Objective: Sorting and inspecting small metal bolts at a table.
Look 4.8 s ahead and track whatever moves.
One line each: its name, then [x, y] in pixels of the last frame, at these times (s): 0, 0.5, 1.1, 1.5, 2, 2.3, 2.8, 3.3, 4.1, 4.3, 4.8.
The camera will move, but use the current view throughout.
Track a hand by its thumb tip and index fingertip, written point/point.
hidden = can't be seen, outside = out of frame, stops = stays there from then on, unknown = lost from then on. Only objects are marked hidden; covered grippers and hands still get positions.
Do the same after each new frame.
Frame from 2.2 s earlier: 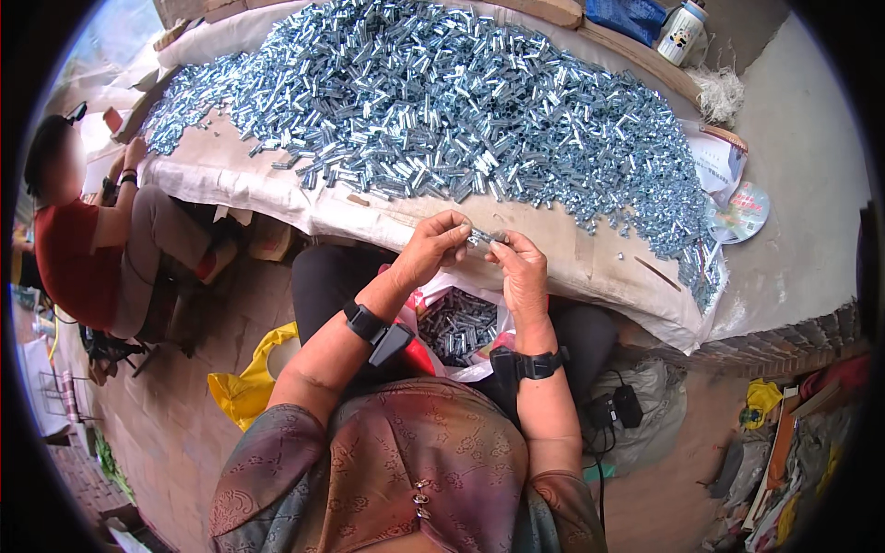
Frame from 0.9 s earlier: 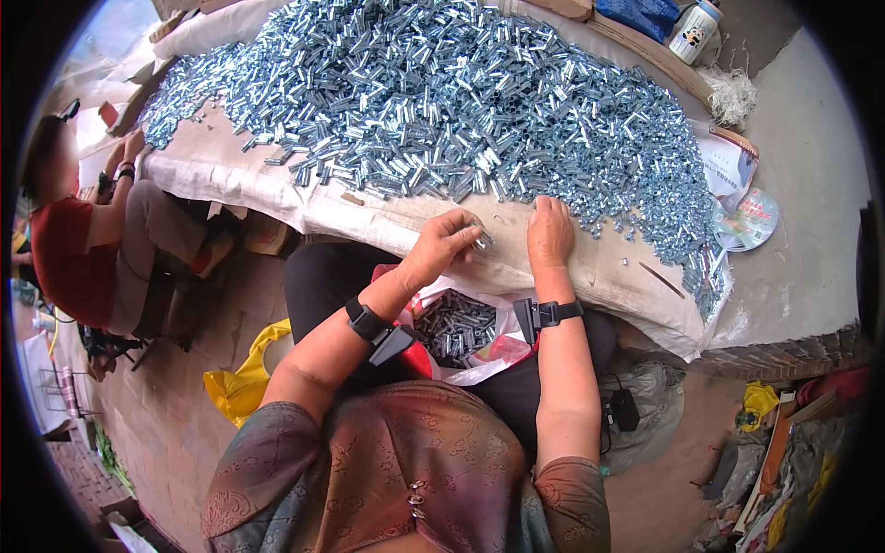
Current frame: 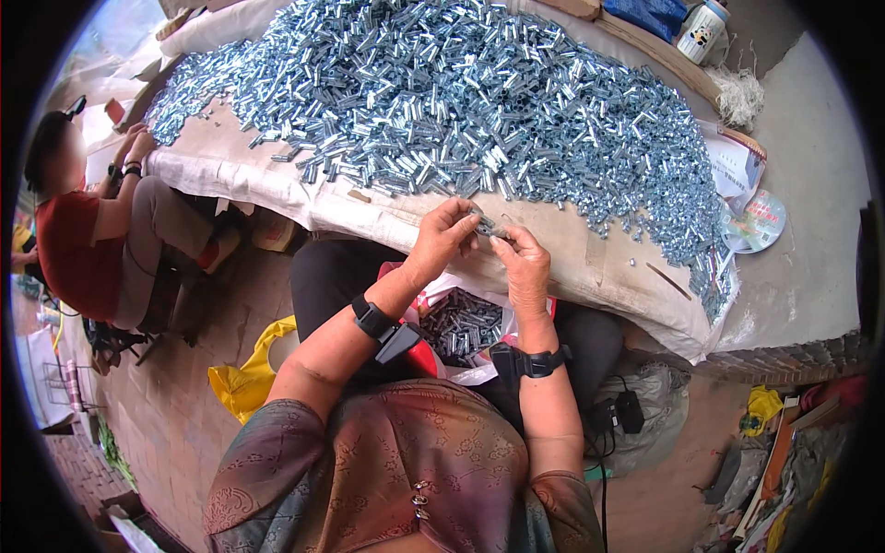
left hand: [477, 217]/[479, 215] [496, 243]/[495, 238] [470, 200]/[466, 193] [464, 210]/[467, 206] [472, 230]/[473, 219] [471, 235]/[474, 226] [476, 239]/[479, 232] [477, 238]/[480, 230] [465, 195]/[469, 187] [464, 187]/[467, 180] [462, 215]/[466, 209]
right hand: [492, 241]/[497, 228] [511, 252]/[512, 246] [561, 215]/[566, 203] [550, 208]/[554, 197] [508, 232]/[514, 220] [502, 236]/[505, 226] [506, 238]/[508, 227] [501, 240]/[504, 231] [542, 214]/[551, 198] [537, 212]/[540, 201] [527, 221]/[531, 211]

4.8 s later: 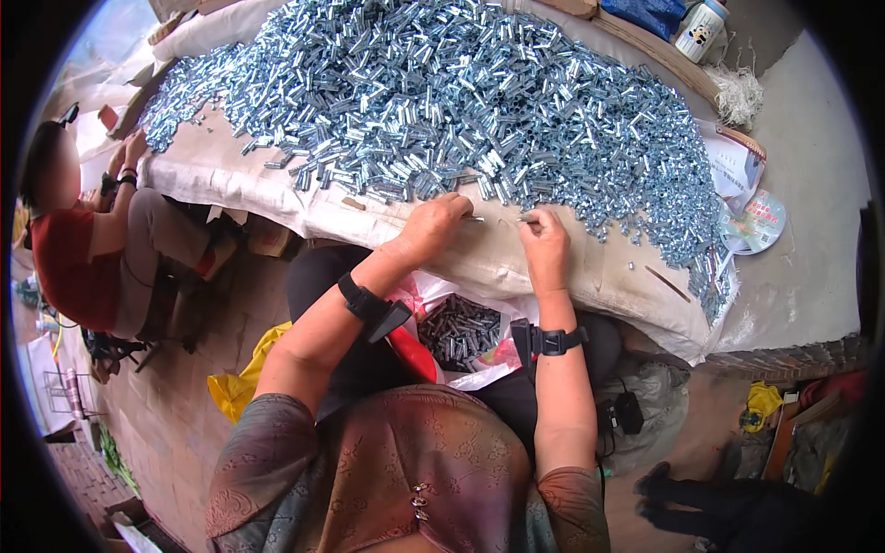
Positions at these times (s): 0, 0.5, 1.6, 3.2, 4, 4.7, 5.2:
left hand: [457, 221]/[462, 215] [465, 241]/[469, 232] [482, 284]/[488, 273] [465, 226]/[466, 223] [486, 249]/[482, 243] [467, 183]/[468, 177] [472, 219]/[480, 193]
right hand: [524, 225]/[528, 215] [494, 242]/[500, 225] [523, 220]/[526, 205] [489, 246]/[493, 232] [495, 257]/[496, 249] [530, 216]/[533, 212] [498, 235]/[504, 218]

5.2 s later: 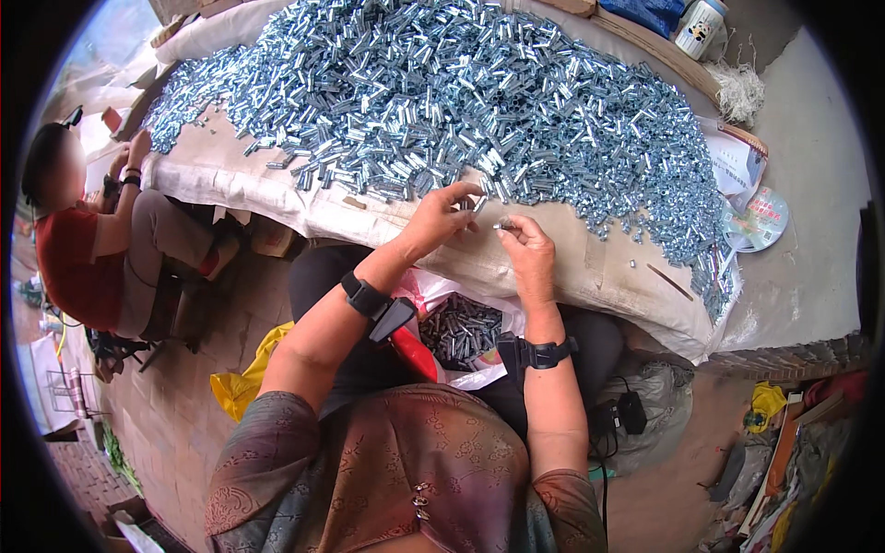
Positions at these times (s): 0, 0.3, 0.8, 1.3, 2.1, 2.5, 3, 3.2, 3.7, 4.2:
bunch of silver metal sleeves: [476, 207] [481, 224] [473, 231] [481, 241] hidden hidden hidden hidden hidden hidden
silver metal bolt sleeve: hidden hidden hidden hidden hidden hidden [469, 218] [468, 220] [477, 233] [484, 237]
left hand: [474, 218]/[482, 191] [481, 235]/[487, 220] [473, 226]/[470, 222] [480, 237]/[476, 231] [473, 201]/[480, 194] [482, 207]/[482, 201] [466, 220]/[468, 214] [465, 229]/[470, 217] [469, 241]/[473, 232] [472, 235]/[473, 234]
right hand: [500, 234]/[506, 216] [490, 235]/[495, 218] [486, 245]/[492, 232] [487, 251]/[492, 241] [543, 216]/[550, 200] [526, 213]/[528, 206] [514, 220]/[515, 210] [510, 229]/[511, 214] [490, 241]/[492, 232] [487, 246]/[492, 236]

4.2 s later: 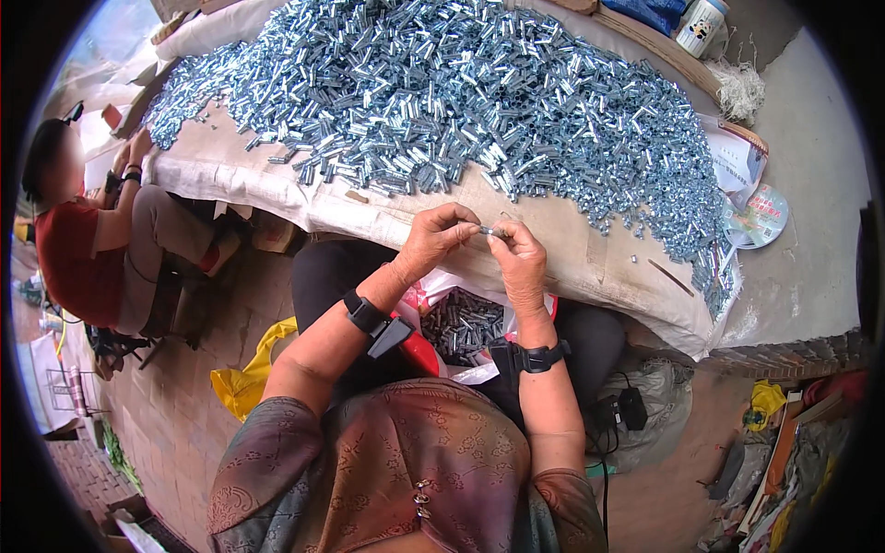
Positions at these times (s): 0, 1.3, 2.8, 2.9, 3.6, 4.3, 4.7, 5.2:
silver metal bolt sleeve: hidden hidden hidden hidden hidden [462, 192] [471, 215] [485, 234]
left hand: [474, 229]/[474, 228] [481, 188]/[488, 180] [477, 232]/[478, 228] [477, 232]/[478, 228] [495, 279]/[497, 268] [461, 199]/[460, 180] [462, 220]/[466, 212] [470, 242]/[476, 230]
right hand: [489, 240]/[493, 231] [516, 215]/[518, 204] [497, 242]/[499, 228] [496, 243]/[499, 229] [552, 242]/[561, 227] [541, 221]/[541, 212] [536, 233]/[535, 223] [502, 240]/[505, 229]

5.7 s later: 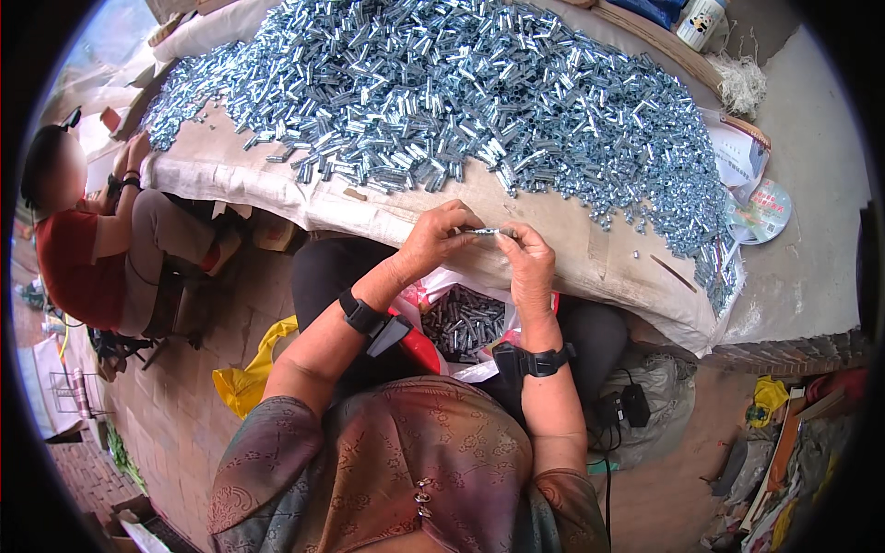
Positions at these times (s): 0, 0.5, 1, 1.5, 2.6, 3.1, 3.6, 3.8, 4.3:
silver metal bolt sleeve: [483, 231] [483, 249] hidden hidden hidden hidden hidden hidden hidden
left hand: [471, 241]/[478, 230] [473, 255]/[477, 243] [440, 187]/[433, 184] [450, 209]/[452, 205] [469, 218]/[471, 209] [458, 206]/[460, 196] [467, 213]/[472, 198] [469, 212]/[473, 205] [467, 211]/[469, 207]
right hand: [498, 238]/[501, 228] [499, 258]/[499, 250] [518, 203]/[527, 197] [512, 203]/[517, 198] [504, 198]/[507, 191] [505, 195]/[510, 189] [481, 223]/[487, 209] [491, 229]/[496, 217] [587, 205]/[608, 192]

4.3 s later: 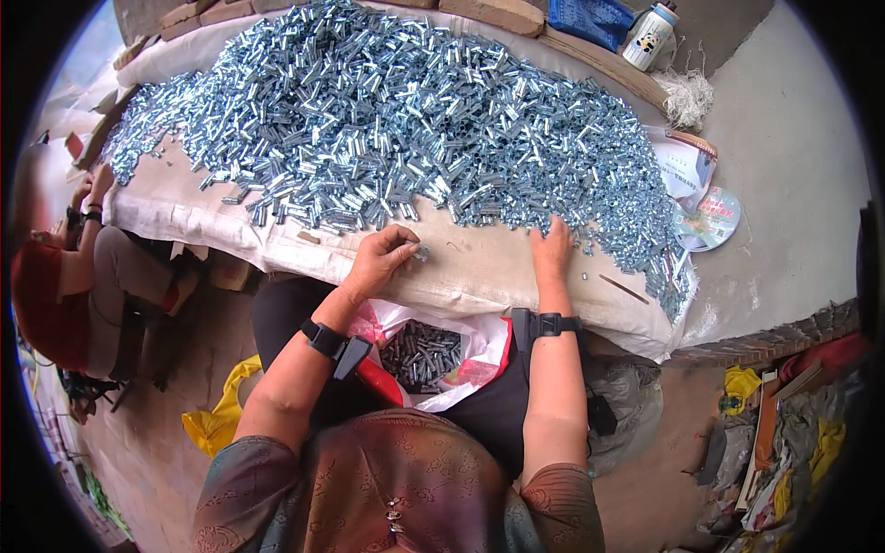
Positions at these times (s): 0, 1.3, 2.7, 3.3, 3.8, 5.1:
bunch of silver metal sleeves: [419, 253] [415, 249] [424, 266] [423, 272] [425, 279] [434, 280]
left hand: [413, 248]/[414, 244] [411, 240]/[412, 237] [414, 251]/[415, 261] [414, 252]/[412, 268] [416, 259]/[416, 276] [421, 266]/[422, 276]
right hand: [529, 230]/[549, 215] [504, 257]/[505, 247] [439, 271]/[443, 254] [443, 277]/[439, 264] [445, 282]/[441, 267] [449, 280]/[451, 270]

